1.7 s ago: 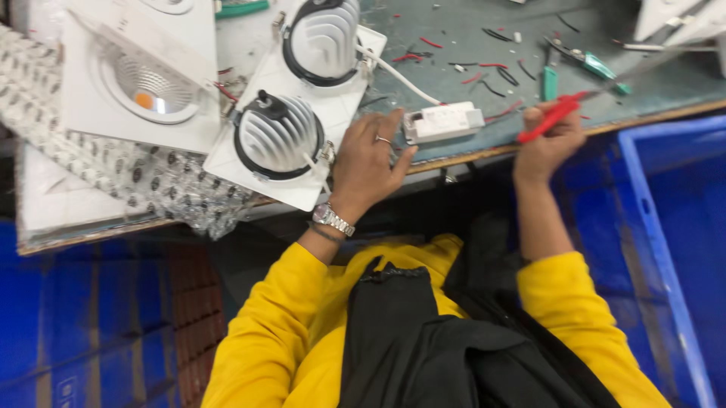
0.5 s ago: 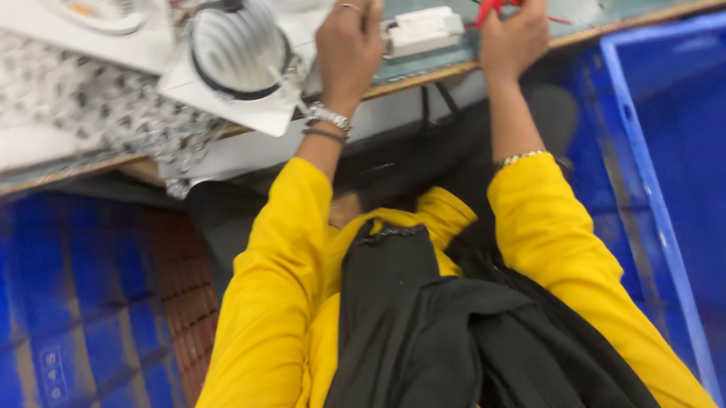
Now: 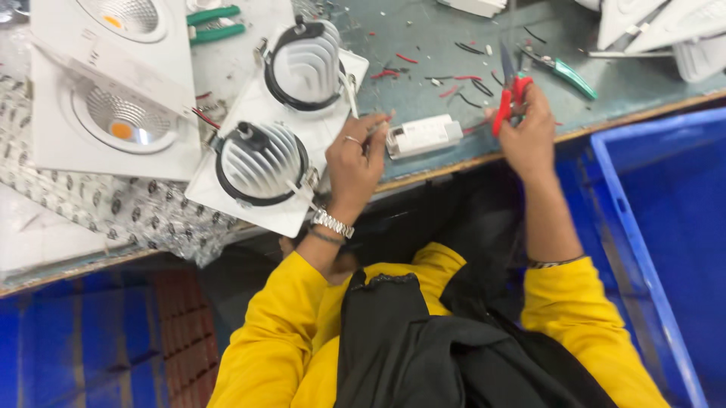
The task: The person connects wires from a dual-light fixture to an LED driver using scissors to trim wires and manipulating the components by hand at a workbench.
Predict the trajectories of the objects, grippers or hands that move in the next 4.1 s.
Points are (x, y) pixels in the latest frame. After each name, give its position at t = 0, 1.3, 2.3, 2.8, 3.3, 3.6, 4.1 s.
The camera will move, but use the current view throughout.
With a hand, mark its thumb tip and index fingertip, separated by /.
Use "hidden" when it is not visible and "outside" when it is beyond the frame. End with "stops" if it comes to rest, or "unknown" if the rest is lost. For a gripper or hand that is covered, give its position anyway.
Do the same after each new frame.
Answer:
red-handled scissors: (509, 88) (423, 60) (423, 60) (423, 60) (423, 60) (423, 60) (445, 30)
white LED driver: (424, 136) (424, 136) (424, 136) (401, 145) (400, 123) stops
white dual-light fixture with cables: (281, 122) (281, 122) (281, 122) (292, 119) (293, 105) stops
left hand: (384, 126)/(383, 117) (395, 143)/(389, 138) (372, 129)/(368, 128) (379, 154)/(375, 151) (377, 154)/(374, 144) (374, 149)/(371, 141) (375, 144)/(372, 133)
right hand: (488, 110)/(510, 88) (404, 138)/(400, 135) (421, 159)/(405, 152) (403, 160)/(391, 128) (530, 58)/(530, 36) (464, 54)/(462, 33) (460, 49)/(448, 25)

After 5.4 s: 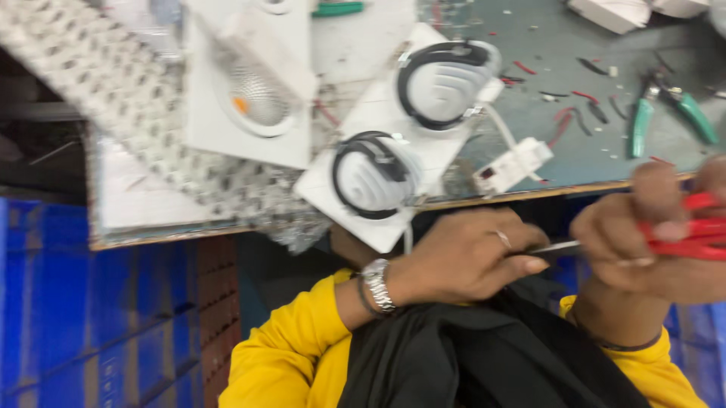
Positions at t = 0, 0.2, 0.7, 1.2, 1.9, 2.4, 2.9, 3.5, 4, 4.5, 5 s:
red-handled scissors: (658, 236) (712, 239) (683, 215) (666, 202) (649, 193) (645, 186) (605, 158) (582, 154) (581, 154) stops
white dual-light fixture with cables: (405, 130) (405, 130) (405, 130) (386, 137) (376, 143) stops
left hand: (534, 264)/(530, 236) (490, 184)/(507, 161) (483, 161)/(494, 148) (453, 177)/(452, 170) (442, 177)/(442, 170) (441, 176)/(441, 172) (441, 179)/(441, 174) (440, 181)/(443, 174) (431, 188)/(438, 177) (427, 192)/(439, 175) (425, 192)/(438, 176)
right hand: (722, 221)/(709, 219) outside outside/(725, 218) outside/(704, 198) outside/(689, 183) outside/(688, 171) (721, 166)/(653, 127) (683, 149)/(620, 121) (681, 147)/(617, 124) stops

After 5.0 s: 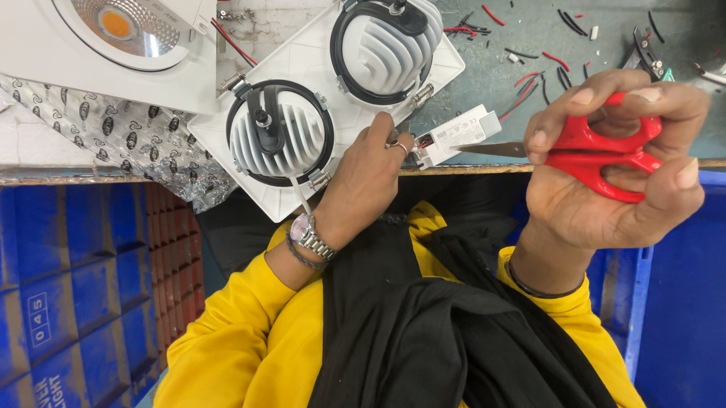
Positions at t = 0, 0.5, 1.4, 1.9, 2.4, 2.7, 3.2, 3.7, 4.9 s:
red-handled scissors: (569, 151) (560, 138) (550, 118) (582, 110) (608, 130) (527, 128) (505, 133) (500, 137) (548, 155)
white LED driver: (456, 135) (456, 135) (456, 135) (456, 135) (456, 135) (456, 135) (456, 135) (456, 135) (473, 139)
left hand: (388, 161)/(406, 144) (402, 159)/(416, 138) (420, 158)/(418, 150) (411, 151)/(426, 138) (427, 150)/(428, 145) (435, 143)/(433, 141) (450, 148)/(448, 134) (452, 141)/(446, 140) (441, 153)/(441, 143)
right hand: (697, 169)/(630, 114) (677, 149)/(611, 101) (656, 79)/(584, 76) (699, 80)/(622, 74) (642, 128)/(596, 121) (487, 140)/(479, 109) (459, 149)/(463, 132) (458, 142)/(460, 136) (490, 166)/(502, 119)

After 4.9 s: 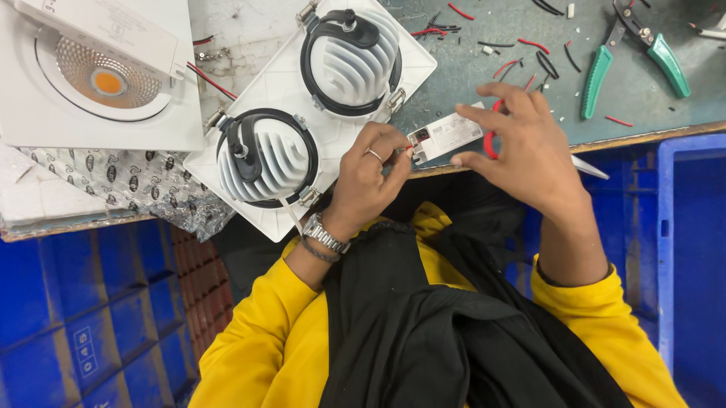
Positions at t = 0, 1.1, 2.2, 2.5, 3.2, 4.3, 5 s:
red-handled scissors: (516, 142) (510, 137) (634, 128) (601, 147) (469, 131) (463, 149) (477, 143)
white LED driver: (447, 134) (429, 149) (416, 156) stops
left hand: (409, 153)/(407, 143) (390, 177)/(387, 167) (389, 179)/(384, 168) (390, 182)/(385, 170) (392, 185)/(389, 170) (392, 179)/(387, 175) (393, 175)/(387, 171)
right hand: (462, 159)/(465, 112) (464, 170)/(466, 121) outside/(668, 83) outside/(640, 79) (586, 143)/(481, 83) (560, 167)/(461, 122) (573, 160)/(476, 115)

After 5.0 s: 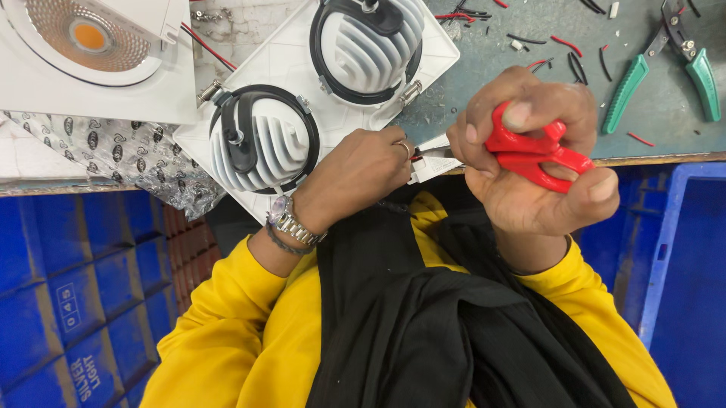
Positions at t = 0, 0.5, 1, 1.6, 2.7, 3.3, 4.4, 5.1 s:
red-handled scissors: (516, 148) (517, 152) (529, 165) (524, 167) (523, 172) (512, 171) (500, 175) (507, 180)
left hand: (406, 167)/(400, 162) (409, 161)/(405, 158) (410, 162)/(410, 150) (405, 167)/(402, 161) (408, 170)/(402, 164) (400, 171)/(402, 158) (395, 168)/(392, 166) (407, 168)/(403, 166)
right hand: (624, 179)/(518, 117) (621, 181)/(513, 109) (628, 227)/(533, 124) (625, 230)/(537, 129) (623, 237)/(543, 131) (603, 239)/(529, 131) (596, 224)/(502, 154) (611, 230)/(522, 162)

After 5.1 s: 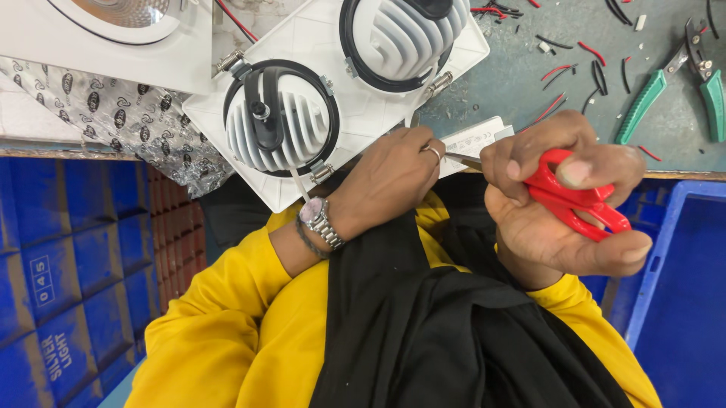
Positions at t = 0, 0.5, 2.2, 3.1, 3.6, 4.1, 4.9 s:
red-handled scissors: (549, 187) (656, 198) (595, 1) (574, 211) (588, 65) stops
left hand: (432, 164)/(428, 161) (421, 156)/(419, 154) (351, 196)/(352, 186) (444, 203)/(451, 187) (434, 175)/(433, 164) (429, 169)/(422, 163) (423, 195)/(418, 190)
right hand: (660, 247)/(575, 170) (636, 219)/(656, 134) outside (559, 246)/(569, 197) (501, 115)/(520, 72) (442, 157)/(441, 147) (437, 193)/(433, 176)

